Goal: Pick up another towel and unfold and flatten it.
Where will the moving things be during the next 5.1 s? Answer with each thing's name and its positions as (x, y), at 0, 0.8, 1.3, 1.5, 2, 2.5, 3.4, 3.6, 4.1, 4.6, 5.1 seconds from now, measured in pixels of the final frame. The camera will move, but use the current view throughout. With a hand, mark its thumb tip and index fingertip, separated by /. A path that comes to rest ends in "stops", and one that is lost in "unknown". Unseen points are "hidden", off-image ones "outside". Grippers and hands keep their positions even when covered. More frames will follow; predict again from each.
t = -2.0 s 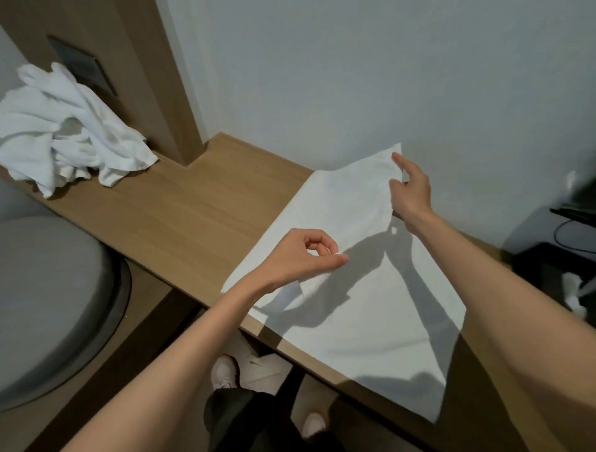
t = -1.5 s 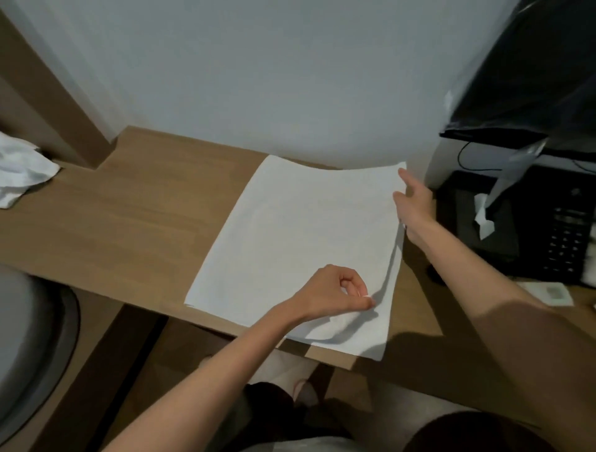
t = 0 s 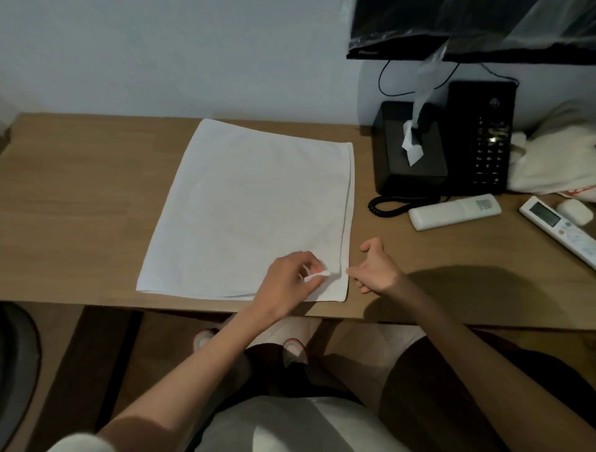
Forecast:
white towel: (256, 212) (261, 215) (261, 212) (260, 211) (246, 195) (171, 248) outside (105, 334) (178, 251) (194, 246) (193, 244)
left hand: (327, 277)/(323, 273) (331, 279)/(331, 272) (332, 275)/(331, 272) (329, 274)/(328, 273) (200, 255)/(211, 245) (8, 290)/(38, 285) outside outside (75, 163)/(76, 172) (112, 177)/(117, 167) (114, 150)/(120, 150)
right hand: (348, 269)/(360, 249) (337, 282)/(346, 267) (330, 286)/(334, 274) (331, 284)/(329, 271) (320, 202)/(319, 193) (301, 169)/(301, 156) (232, 352)/(232, 346) (237, 257)/(237, 257) (261, 153)/(261, 157) (246, 158)/(247, 147) (255, 144)/(255, 144)

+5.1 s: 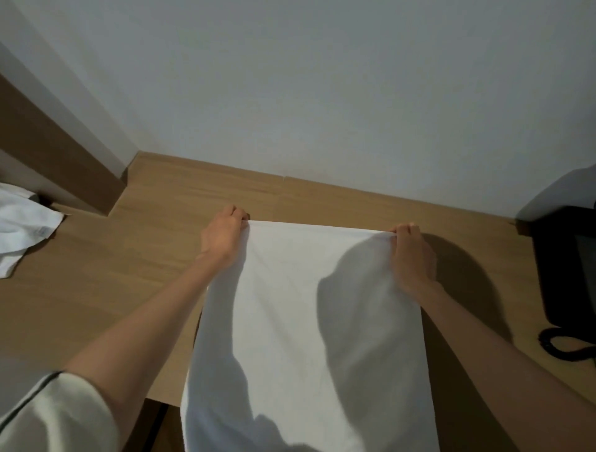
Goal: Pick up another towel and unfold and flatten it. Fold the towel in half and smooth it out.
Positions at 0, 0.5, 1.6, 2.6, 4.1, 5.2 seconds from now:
white towel: (312, 340) (320, 298) (318, 300) (318, 300) (318, 300) (284, 376)
left hand: (241, 219)/(244, 216) (270, 197)/(276, 182) (297, 279)/(295, 250) (259, 320)/(252, 285) (196, 418)/(218, 393) (95, 411)/(113, 419)
right hand: (402, 236)/(396, 231) (377, 222)/(373, 201) (323, 278)/(326, 250) (366, 325)/(372, 292) outside/(395, 398) outside

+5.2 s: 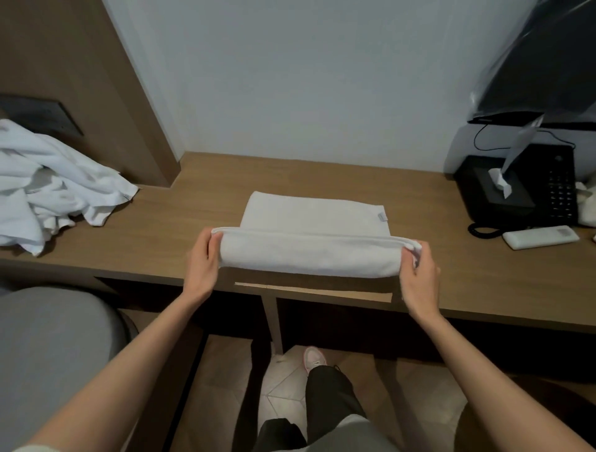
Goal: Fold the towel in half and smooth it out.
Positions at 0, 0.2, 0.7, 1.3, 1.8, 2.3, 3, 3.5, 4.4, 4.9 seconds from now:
white towel: (315, 242) (316, 237) (317, 236) (316, 235) (317, 230) (317, 230) (317, 230) (314, 232) (220, 352) outside
left hand: (219, 233)/(227, 240) (227, 208)/(232, 215) (251, 186)/(250, 198) (253, 190)/(252, 203) (307, 206)/(309, 198) (275, 205)/(264, 189) (260, 213)/(251, 200) (257, 214)/(255, 201) (114, 372)/(113, 350) outside
right hand: (403, 246)/(401, 244) (404, 226)/(402, 226) (385, 201)/(387, 211) (380, 201)/(386, 209) (329, 214)/(330, 206) (353, 217)/(358, 202) (362, 222)/(367, 206) (364, 224)/(373, 212) (281, 309)/(278, 285) outside

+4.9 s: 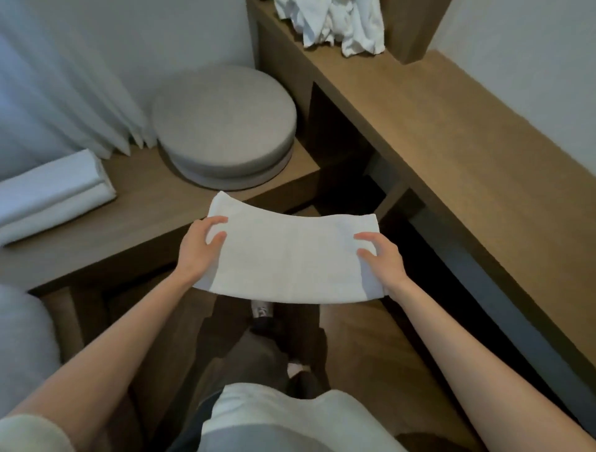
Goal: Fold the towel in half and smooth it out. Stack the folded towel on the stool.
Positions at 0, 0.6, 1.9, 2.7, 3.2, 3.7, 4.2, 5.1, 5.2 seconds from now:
white towel: (293, 256) (114, 322) outside (30, 182) (32, 185) (37, 187) stops
left hand: (225, 229)/(226, 218) (10, 345)/(14, 322) outside outside outside outside (9, 188)/outside (41, 187)/(52, 180) (48, 179)/(60, 173)
right hand: (359, 246)/(354, 237) (185, 285)/(171, 275) (49, 152)/(34, 144) (73, 157)/(74, 153) (70, 156)/(72, 147) (77, 158)/(73, 149) (52, 173)/(53, 160) (75, 177)/(76, 170) (88, 176)/(90, 169)

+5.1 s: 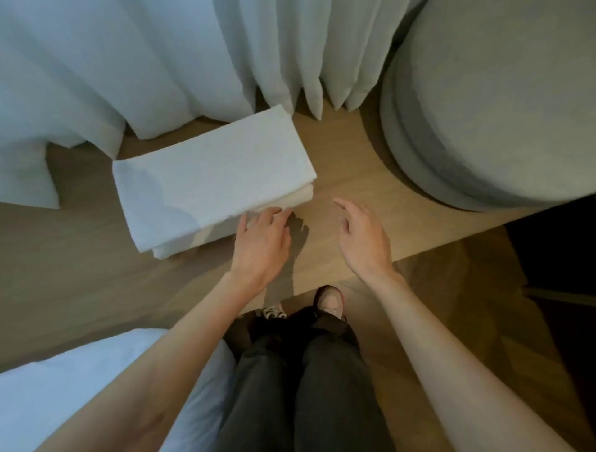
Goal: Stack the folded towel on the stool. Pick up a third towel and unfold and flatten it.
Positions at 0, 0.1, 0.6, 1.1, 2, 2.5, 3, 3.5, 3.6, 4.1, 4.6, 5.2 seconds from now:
left hand: (285, 224)/(290, 203) (317, 225)/(321, 204) outside unknown
right hand: (343, 214)/(335, 193) (385, 229)/(379, 206) outside unknown

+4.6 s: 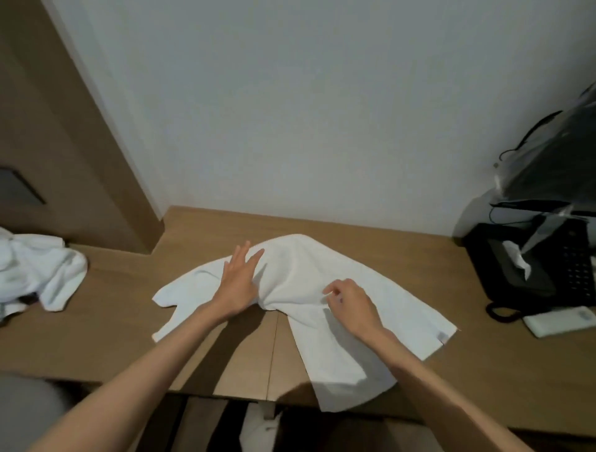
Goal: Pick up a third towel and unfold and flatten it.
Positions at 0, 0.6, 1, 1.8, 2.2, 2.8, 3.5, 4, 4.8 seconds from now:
white towel: (307, 284) (300, 287) (303, 277) outside outside (330, 346) (356, 305) (356, 305) (359, 291)
left hand: (246, 281)/(260, 246) (250, 287)/(255, 276) (235, 269)/(241, 271) outside (237, 422)/(203, 446) (282, 236)/(276, 239) (324, 228)/(328, 218) (356, 265)/(352, 248) (249, 302)/(248, 315)
right hand: (330, 294)/(325, 292) (313, 335)/(309, 322) (364, 315)/(357, 304) outside (523, 440)/(498, 412) (448, 283)/(429, 263) (403, 245)/(401, 226) (398, 268)/(412, 252) (302, 292)/(294, 272)

